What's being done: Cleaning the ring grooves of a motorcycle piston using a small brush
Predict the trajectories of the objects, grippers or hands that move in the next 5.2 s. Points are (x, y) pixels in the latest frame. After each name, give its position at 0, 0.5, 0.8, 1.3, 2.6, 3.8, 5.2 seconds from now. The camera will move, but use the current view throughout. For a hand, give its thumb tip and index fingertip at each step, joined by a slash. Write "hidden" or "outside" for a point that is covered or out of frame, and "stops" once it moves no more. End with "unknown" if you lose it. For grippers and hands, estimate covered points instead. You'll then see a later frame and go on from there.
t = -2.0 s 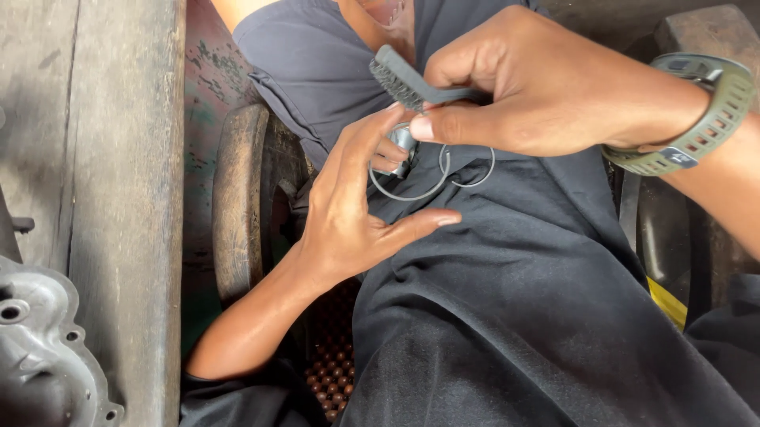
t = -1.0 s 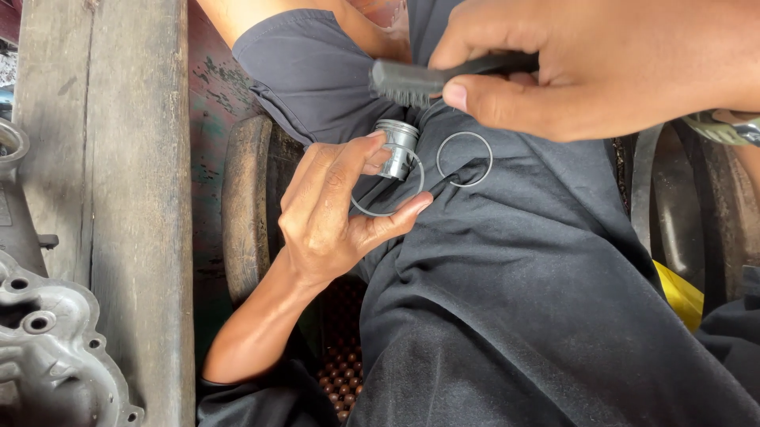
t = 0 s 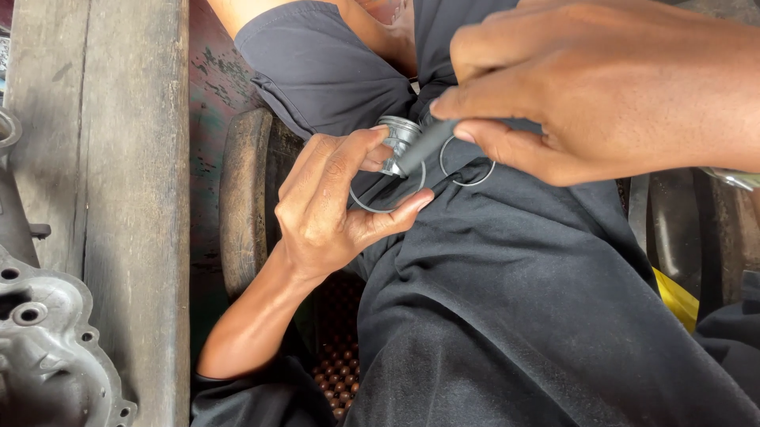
small dark gray brush: (432, 138) (440, 164) (439, 161) (428, 111) (428, 102) (421, 117) (424, 106)
dark open-ended piston ring: (387, 179) (378, 175) (376, 176) (379, 176) (380, 169) (398, 164) (386, 168)
left hand: (431, 190)/(381, 138) (412, 194)/(373, 131) (420, 191)/(373, 131) (422, 191)/(374, 135) (426, 193)/(375, 127) (435, 192)/(390, 106) (423, 211)/(362, 120)
right hand: (473, 134)/(438, 112) (468, 160)/(444, 140) (475, 160)/(446, 139) (469, 100)/(450, 76) (472, 98)/(456, 76) (456, 115)/(440, 96) (418, 135)/(433, 145)

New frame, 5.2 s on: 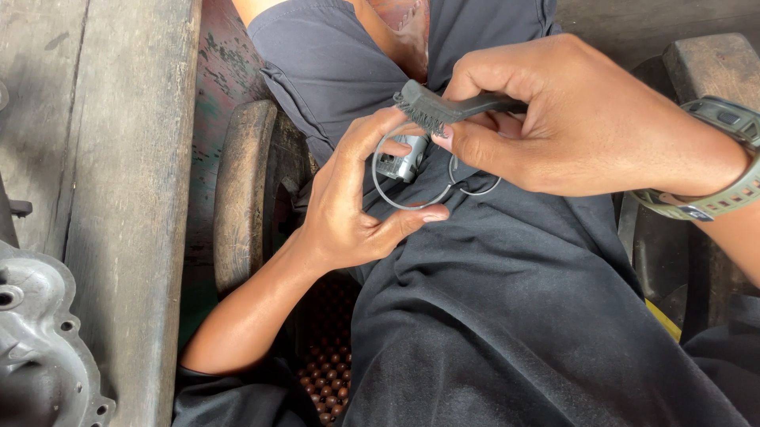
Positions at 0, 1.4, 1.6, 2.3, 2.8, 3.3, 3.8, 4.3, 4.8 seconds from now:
small dark gray brush: (457, 108) (443, 117) (447, 117) (446, 122) (446, 118) (440, 120) (429, 128) (426, 138) (426, 135)
dark open-ended piston ring: (413, 166) (370, 145) (374, 147) (384, 151) (381, 141) (386, 131) (388, 128) (391, 127) (384, 130)
left hand: (444, 213)/(397, 115) (381, 201)/(362, 92) (382, 205)/(367, 94) (393, 206)/(379, 92) (367, 189)/(367, 83) (365, 173)/(370, 70) (372, 166)/(377, 72) (376, 164)/(382, 76) (368, 168)/(374, 75)
right hand: (448, 136)/(462, 148) (472, 124)/(465, 102) (474, 122)/(467, 96) (476, 123)/(469, 102) (481, 119)/(473, 96) (460, 128)/(446, 99) (452, 125)/(449, 110) (457, 110)/(436, 118) (466, 91)/(444, 110)

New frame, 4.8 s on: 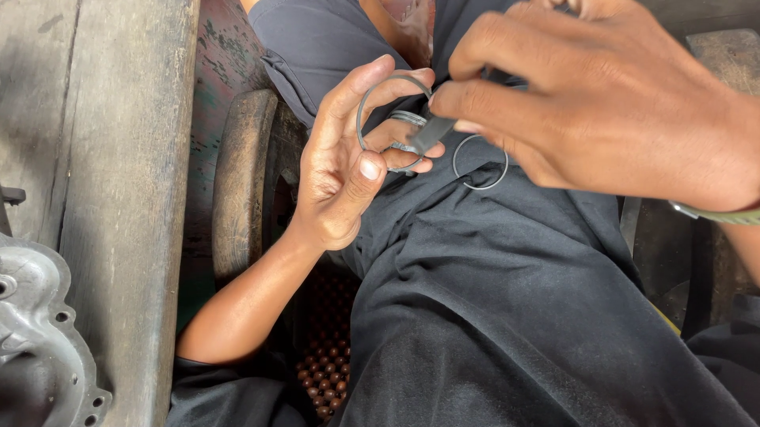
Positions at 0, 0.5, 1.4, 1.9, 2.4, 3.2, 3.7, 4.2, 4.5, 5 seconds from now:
small dark gray brush: (436, 128) (441, 108) (431, 122) (442, 104) (431, 137) (431, 139) (443, 101) (428, 145) (426, 142) (433, 116)
right hand: (478, 84)/(455, 103) (475, 80)/(459, 77) (486, 67)/(448, 94) (479, 57)/(454, 64) (476, 84)/(450, 105) (501, 74)/(458, 106) (486, 48)/(472, 66) (495, 74)/(446, 107) (491, 71)/(452, 105) (487, 69)/(448, 84)

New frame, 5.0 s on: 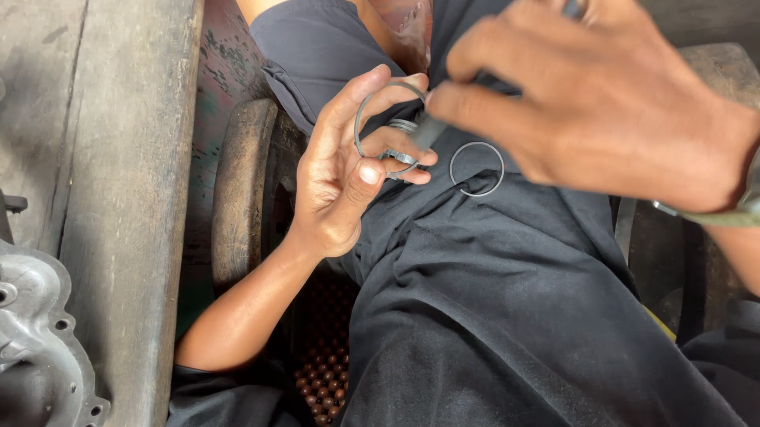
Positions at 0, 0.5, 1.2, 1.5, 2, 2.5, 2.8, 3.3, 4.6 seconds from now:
small dark gray brush: (431, 127) (439, 109) (444, 95) (443, 102) (426, 150) (429, 123) (425, 143) (437, 103) (428, 137)
dark open-ended piston ring: (392, 128) (378, 125) stops
left hand: (376, 165)/(378, 76) (353, 166)/(365, 65) (350, 168)/(366, 69) (359, 170)/(369, 72) (358, 172)/(365, 75) (357, 175)/(365, 76) (358, 175)/(367, 75) (353, 171)/(361, 71) (352, 172)/(359, 72)
right hand: (483, 83)/(445, 97) (491, 53)/(463, 75) (490, 65)/(462, 64) (480, 72)/(461, 77) (458, 127)/(436, 126) (466, 101)/(458, 117) (452, 124)/(449, 127) (460, 98)/(463, 84) (459, 122)/(443, 120)

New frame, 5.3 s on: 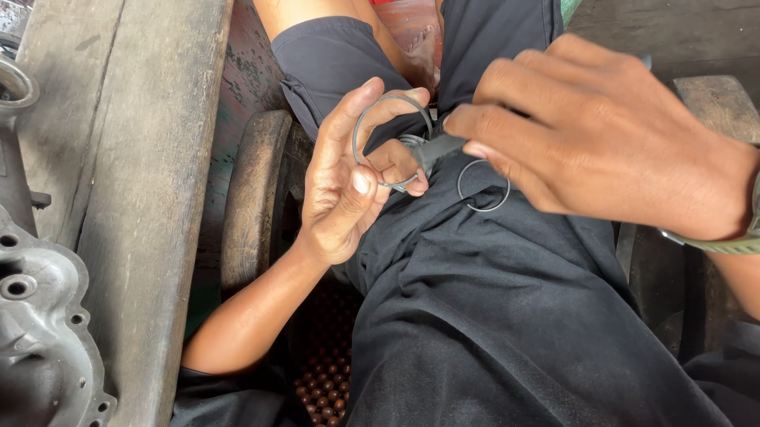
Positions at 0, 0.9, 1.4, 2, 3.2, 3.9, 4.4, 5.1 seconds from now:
small dark gray brush: (444, 146) (447, 146) (444, 156) (441, 161) (447, 143) (447, 145) (442, 171) (441, 176)
left hand: (363, 175)/(373, 85) (361, 167)/(385, 90) (355, 158)/(391, 86) (356, 153)/(398, 87) (357, 159)/(398, 94) (362, 170)/(401, 101) (361, 173)/(397, 103) (363, 177)/(396, 108)
right hand: (479, 132)/(460, 127) (478, 135)/(466, 127) (484, 142)/(465, 129) (477, 127)/(475, 146) (482, 118)/(481, 128) (474, 145)/(469, 131) (463, 174)/(456, 154) (464, 178)/(457, 159)

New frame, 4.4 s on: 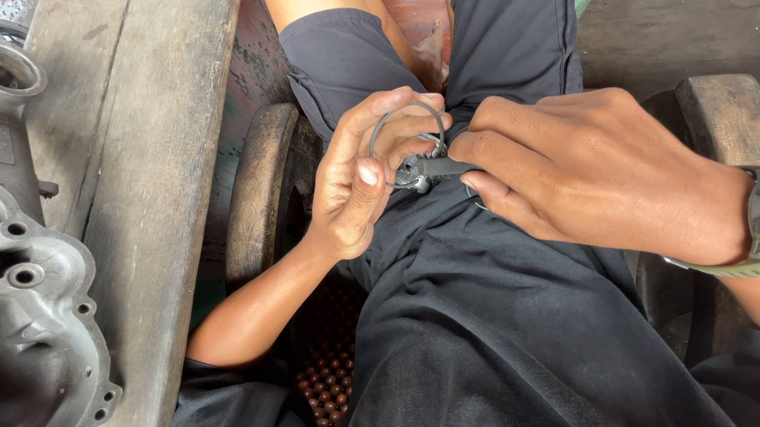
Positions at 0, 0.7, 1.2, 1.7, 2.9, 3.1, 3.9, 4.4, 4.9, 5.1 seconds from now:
small dark gray brush: (451, 167) (450, 172) (461, 148) (454, 172) (464, 140) (450, 181) (464, 142) (448, 178) (458, 141) (442, 185)
right hand: (473, 170)/(467, 150) (473, 174)/(467, 155) (484, 157)/(478, 133) (472, 178)/(471, 159) (489, 143)/(490, 127) (476, 178)/(466, 162) (485, 147)/(482, 130) (474, 175)/(466, 160) (485, 146)/(479, 127) (473, 178)/(468, 171)

